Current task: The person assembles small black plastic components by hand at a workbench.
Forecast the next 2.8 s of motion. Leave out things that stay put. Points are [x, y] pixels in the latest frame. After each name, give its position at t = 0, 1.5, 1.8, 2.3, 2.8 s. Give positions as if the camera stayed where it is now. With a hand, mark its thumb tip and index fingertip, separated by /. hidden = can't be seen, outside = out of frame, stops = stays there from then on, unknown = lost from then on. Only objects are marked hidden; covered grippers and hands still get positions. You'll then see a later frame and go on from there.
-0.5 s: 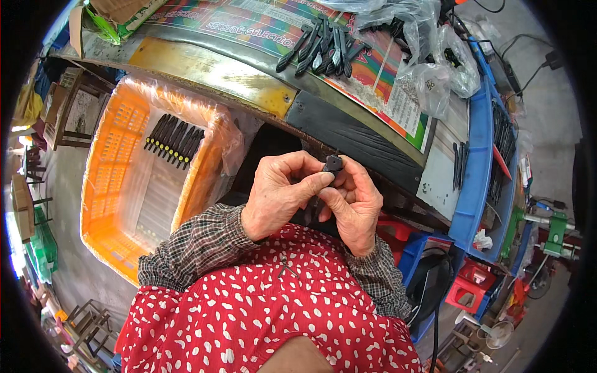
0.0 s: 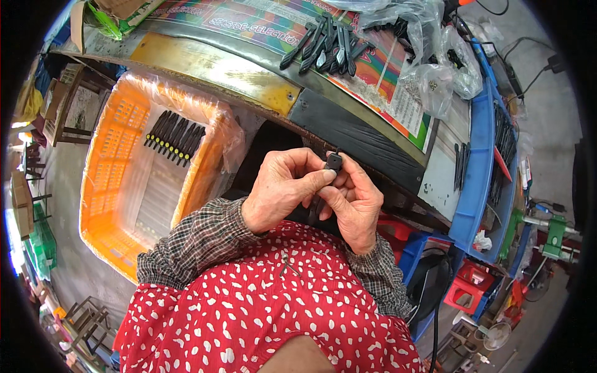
long black plastic component: [332, 165] [330, 154] [285, 105] [249, 57] [239, 54]
left hand: [329, 176]/[327, 179] [324, 167]/[327, 169] [282, 118]/[289, 121] [240, 65]/[246, 69] [234, 64]/[239, 66]
right hand: [322, 188]/[333, 153] [333, 155]/[338, 156] [291, 103]/[302, 105] [259, 32]/[263, 36] outside

